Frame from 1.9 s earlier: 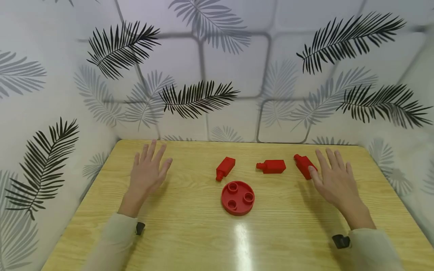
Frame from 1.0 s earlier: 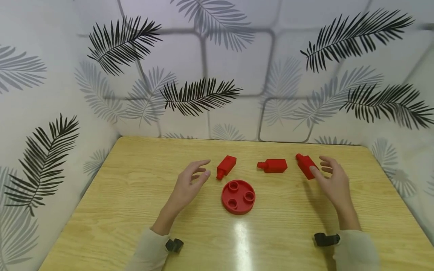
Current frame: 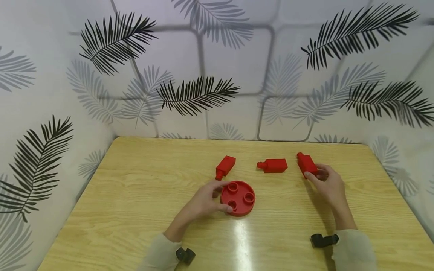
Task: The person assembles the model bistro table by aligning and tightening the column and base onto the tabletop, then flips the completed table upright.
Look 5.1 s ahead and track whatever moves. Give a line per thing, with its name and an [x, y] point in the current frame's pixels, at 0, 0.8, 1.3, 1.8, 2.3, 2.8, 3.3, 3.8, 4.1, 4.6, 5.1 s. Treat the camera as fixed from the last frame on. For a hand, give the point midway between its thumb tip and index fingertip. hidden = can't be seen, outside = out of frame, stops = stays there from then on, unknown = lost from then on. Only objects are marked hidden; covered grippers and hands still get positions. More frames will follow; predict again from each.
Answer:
red square leg with threaded tip: [307, 165] [307, 163] [293, 166] [273, 174] [263, 186] [257, 190] [256, 191] stops
right hand: [304, 166] [306, 163] [295, 160] [278, 166] [266, 176] [258, 181] [255, 182] [257, 185] stops

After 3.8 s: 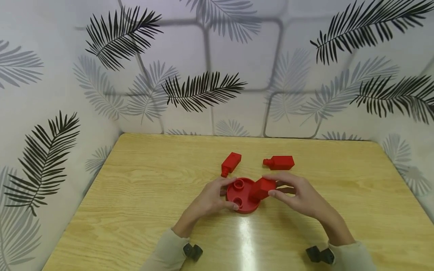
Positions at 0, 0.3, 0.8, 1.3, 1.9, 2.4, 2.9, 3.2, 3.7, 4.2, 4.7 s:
red square leg with threaded tip: [262, 189] [262, 189] [262, 190] [261, 190] [259, 189] [254, 192] [255, 188] [253, 186] [257, 184] [259, 186] [261, 191]
right hand: [264, 182] [264, 183] [263, 184] [261, 184] [255, 183] [252, 186] [248, 181] [247, 178] [250, 176] [257, 175] [262, 185]

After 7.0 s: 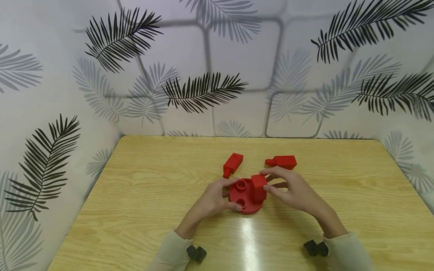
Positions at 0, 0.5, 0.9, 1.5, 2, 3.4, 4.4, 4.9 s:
red round stool top with three sockets: [245, 196] [246, 196] [246, 196] [245, 197] [245, 197] [247, 193] [244, 186] [246, 186]
red square leg with threaded tip: [258, 187] [262, 190] [263, 191] [263, 192] [262, 192] [263, 191] [238, 191] [237, 189]
red square leg with threaded tip: [283, 162] [283, 162] [283, 162] [283, 162] [283, 162] [282, 164] [280, 173] [271, 176]
left hand: [240, 189] [240, 189] [240, 189] [240, 189] [239, 188] [265, 184] [240, 185] [243, 183]
right hand: [259, 178] [262, 181] [261, 183] [260, 184] [262, 180] [285, 161] [282, 159] [272, 165]

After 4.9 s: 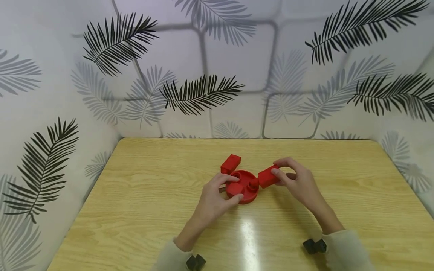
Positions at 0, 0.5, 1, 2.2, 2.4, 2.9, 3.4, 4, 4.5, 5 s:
red square leg with threaded tip: [268, 177] [264, 180] [260, 183] [254, 186] [253, 187] [250, 186] stops
left hand: [240, 184] [234, 181] [231, 178] stops
right hand: [269, 166] [265, 172] [260, 176] [255, 180] [253, 181] [248, 182] [248, 181] [244, 175] stops

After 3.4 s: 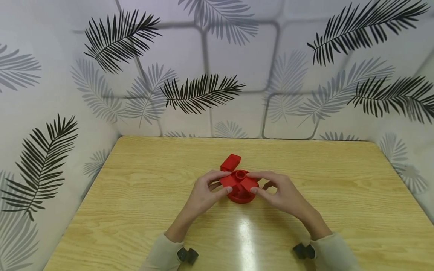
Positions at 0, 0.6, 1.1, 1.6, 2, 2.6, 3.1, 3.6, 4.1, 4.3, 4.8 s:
right hand: [248, 181] [244, 175] [245, 174] [245, 174] [249, 172] [254, 175] [254, 179] [254, 181] [252, 182] [249, 183] [248, 183]

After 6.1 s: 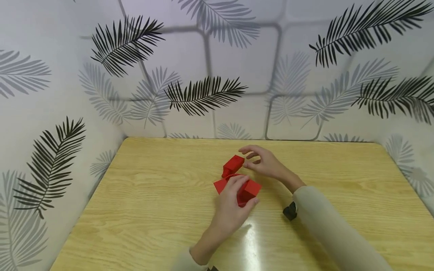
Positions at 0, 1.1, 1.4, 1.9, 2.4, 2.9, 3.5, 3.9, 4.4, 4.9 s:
red square leg with threaded tip: [222, 187] [222, 178] [227, 172] [231, 169] [236, 169] [240, 169] stops
red square leg with threaded tip: [250, 190] [245, 193] [240, 195] [236, 192] stops
red square leg with threaded tip: [233, 166] [246, 159] [258, 161] [271, 168] [265, 177] [263, 181] [258, 185] stops
left hand: [253, 184] [246, 187] [242, 189] [240, 188] [238, 186] [237, 184] stops
right hand: [241, 157] [250, 153] [261, 154] [271, 161] [264, 169] [261, 175] [255, 179] [254, 179] [253, 178] [248, 176]

